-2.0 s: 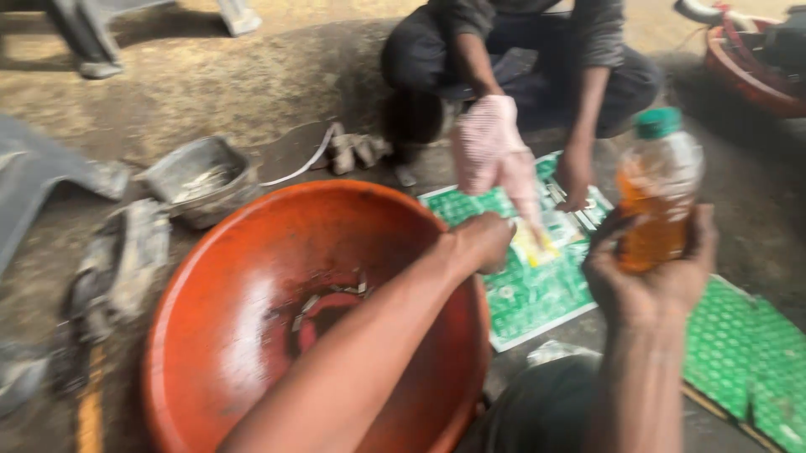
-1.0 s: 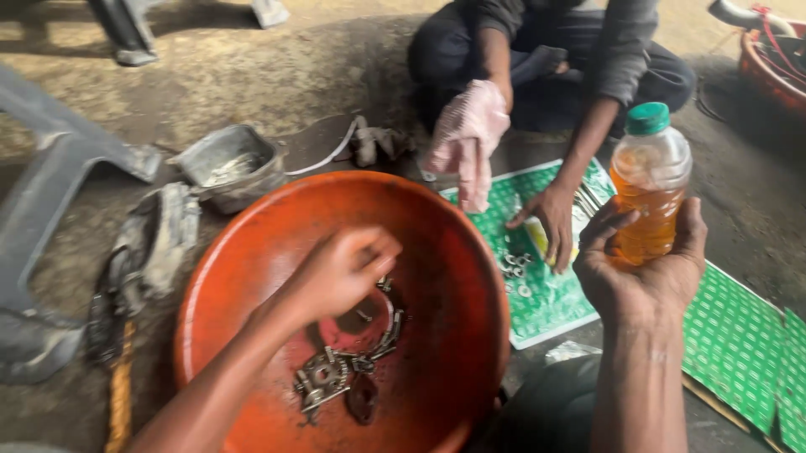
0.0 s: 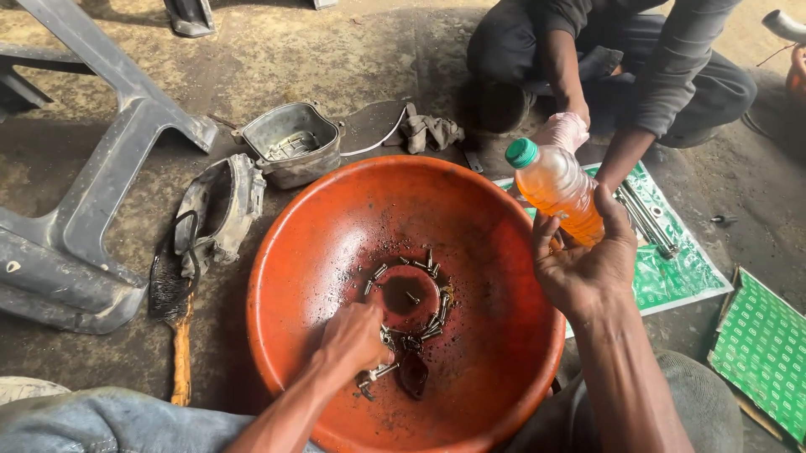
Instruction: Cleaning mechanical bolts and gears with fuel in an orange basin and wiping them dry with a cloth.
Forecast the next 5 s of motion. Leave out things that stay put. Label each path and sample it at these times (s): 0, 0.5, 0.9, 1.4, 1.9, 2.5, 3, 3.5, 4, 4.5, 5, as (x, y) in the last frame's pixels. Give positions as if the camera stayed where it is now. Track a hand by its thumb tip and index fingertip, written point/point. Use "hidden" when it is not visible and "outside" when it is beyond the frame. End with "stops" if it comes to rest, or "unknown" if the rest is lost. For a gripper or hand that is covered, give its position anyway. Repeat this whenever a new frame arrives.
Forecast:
plastic bottle of orange fuel with green cap: (558, 191) (562, 201) (550, 204) (495, 223) (494, 224) (501, 220) (498, 221) stops
small metal sprocket gear with holes: (371, 326) (377, 297) (368, 293) (373, 286) (377, 273) (379, 279) (375, 286) (365, 280) (372, 280) stops
left hand: (379, 350)/(366, 333) (393, 291)/(388, 285) (379, 270)/(385, 278) (358, 253)/(378, 271) (392, 292)/(388, 244) (383, 297)/(382, 248) (387, 272)/(393, 276) (394, 281)/(387, 278) (374, 277)/(386, 257) (378, 298)/(385, 254) (392, 292)/(381, 258)
right hand: (607, 188)/(570, 193) (598, 193)/(567, 197) (568, 200)/(561, 196) (470, 249)/(493, 212) (466, 250)/(491, 221) (473, 245)/(501, 211) (475, 243)/(503, 203) (473, 246)/(502, 208) (465, 253)/(497, 212) (469, 251)/(494, 215) (467, 254)/(491, 216)

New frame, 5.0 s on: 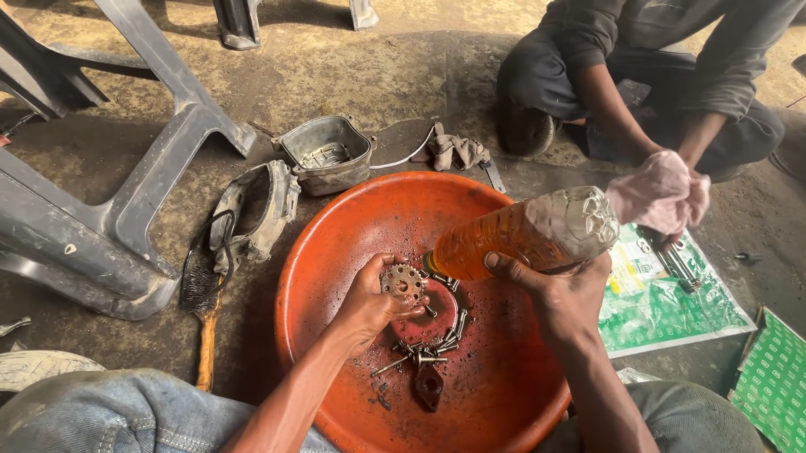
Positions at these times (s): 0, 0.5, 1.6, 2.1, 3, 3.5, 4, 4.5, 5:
small metal sprocket gear with holes: (402, 286) (415, 284) (395, 297) (397, 299) (400, 290) (404, 295) (412, 289) (414, 296) (412, 297)
left hand: (416, 296)/(408, 263) (410, 299)/(419, 255) (421, 295)/(407, 287) (400, 268)/(411, 281) (424, 286)/(424, 281) (392, 272)/(415, 270) (417, 302)/(421, 264) (415, 309)/(420, 267) (404, 275)/(417, 264)
right hand: (498, 262)/(522, 228) (494, 264)/(520, 228) (496, 265)/(520, 229) (496, 268)/(521, 234) (485, 270)/(517, 233) stops

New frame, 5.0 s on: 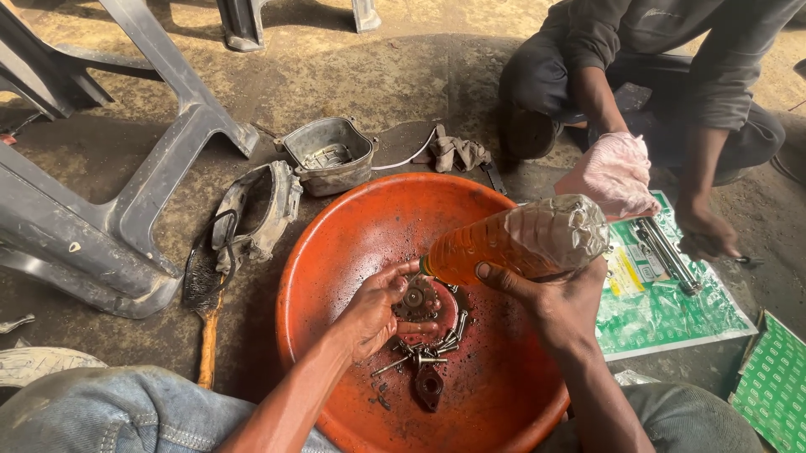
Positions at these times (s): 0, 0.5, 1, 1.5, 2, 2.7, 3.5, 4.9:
small metal sprocket gear with holes: (414, 298) (411, 294) (408, 293) (395, 284) (401, 291) stops
left hand: (406, 277)/(419, 266) (420, 307)/(422, 268) (431, 317)/(426, 277) (419, 293)/(409, 268) (410, 284)/(417, 271) (411, 293)/(411, 274) (414, 288)/(418, 269) (408, 289)/(414, 265)

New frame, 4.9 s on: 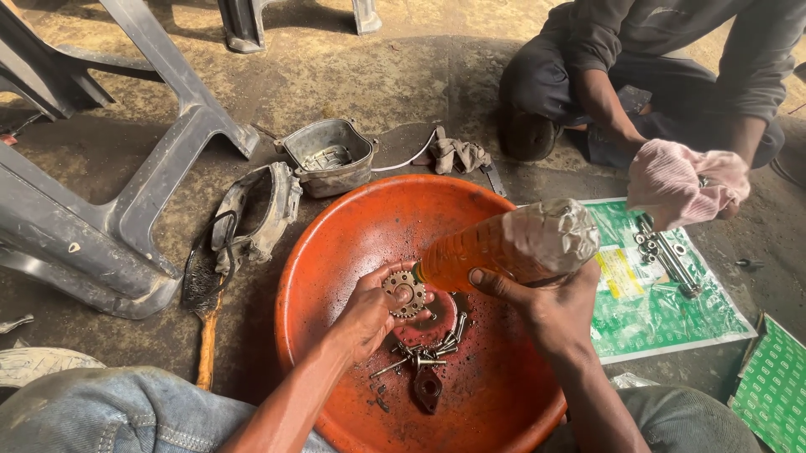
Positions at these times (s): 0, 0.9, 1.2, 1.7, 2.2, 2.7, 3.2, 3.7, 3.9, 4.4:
plastic bottle of orange fuel with green cap: (510, 248) (512, 250) (512, 250) (515, 247) (515, 246) (519, 241) (492, 260) (521, 239) (541, 229) (773, 218)
small metal sprocket gear with holes: (404, 293) (411, 295) (411, 296) (407, 300) (409, 296) (409, 297) (401, 306) (402, 295) (407, 297) (423, 246)
left hand: (409, 290)/(414, 265) (404, 291)/(423, 264) (412, 288)/(424, 269) (415, 306)/(425, 282) (410, 290)/(416, 265) (407, 280)/(424, 275) (403, 277)/(426, 287) (415, 291)/(419, 268) (394, 263)/(424, 275) (424, 256)/(422, 247)
right hand: (480, 277)/(507, 241) (481, 278)/(509, 240) (480, 278)/(508, 242) (485, 277)/(515, 244) (484, 275)/(514, 243) (493, 267)/(520, 231) (461, 291)/(487, 256) (498, 262)/(525, 228) (541, 236)/(554, 215) outside/(794, 223)

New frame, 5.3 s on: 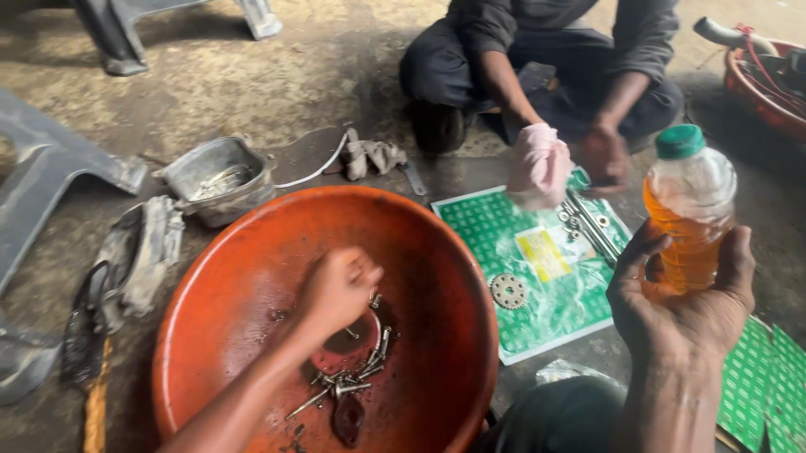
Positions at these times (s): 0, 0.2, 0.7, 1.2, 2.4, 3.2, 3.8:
plastic bottle of orange fuel with green cap: (685, 211) (643, 209) (489, 219) (447, 235) (384, 273) (401, 272) (403, 271)
left hand: (372, 275)/(365, 281) (296, 334)/(303, 322) (304, 321)/(310, 302) (304, 295)/(313, 297) (308, 325)/(317, 328) (305, 331)/(312, 315) (297, 338)/(316, 304)
right hand: (756, 227)/(691, 214) (702, 225)/(636, 206) (523, 213)/(477, 219) (475, 225)/(438, 240) (410, 254)/(383, 283) (422, 255)/(397, 287) (426, 252)/(398, 286)

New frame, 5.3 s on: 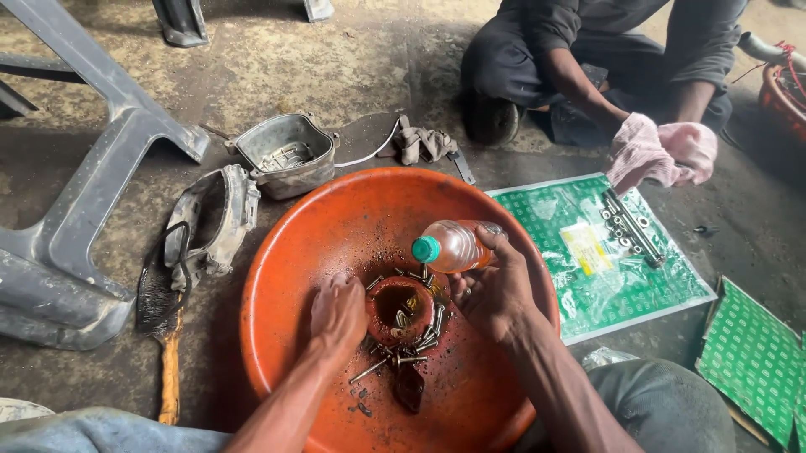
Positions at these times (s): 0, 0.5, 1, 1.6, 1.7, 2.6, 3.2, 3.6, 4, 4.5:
plastic bottle of orange fuel with green cap: (457, 247) (457, 247) (455, 248) (455, 247) (455, 247) (458, 246) (457, 248) (459, 249) (408, 303) (324, 347)
small bunch of metal bolts: hidden (360, 304) hidden hidden hidden hidden hidden (372, 326) (327, 279) (287, 282)
left hand: (346, 302)/(339, 304) (362, 293)/(380, 293) (383, 309)/(383, 297) (365, 291)/(381, 303) (361, 294)/(364, 311) (348, 348)/(361, 347) (355, 342)/(363, 341) (364, 340)/(376, 326) (318, 266)/(338, 265) (290, 254)/(304, 266)
right hand: (484, 228)/(452, 260) (484, 229)/(451, 263) (482, 230)/(453, 259) (481, 228)/(452, 260) (482, 229)/(452, 261) (485, 228)/(453, 262) (485, 229)/(455, 259) (484, 231)/(449, 270) (425, 271)/(412, 293) (332, 330)/(333, 351)

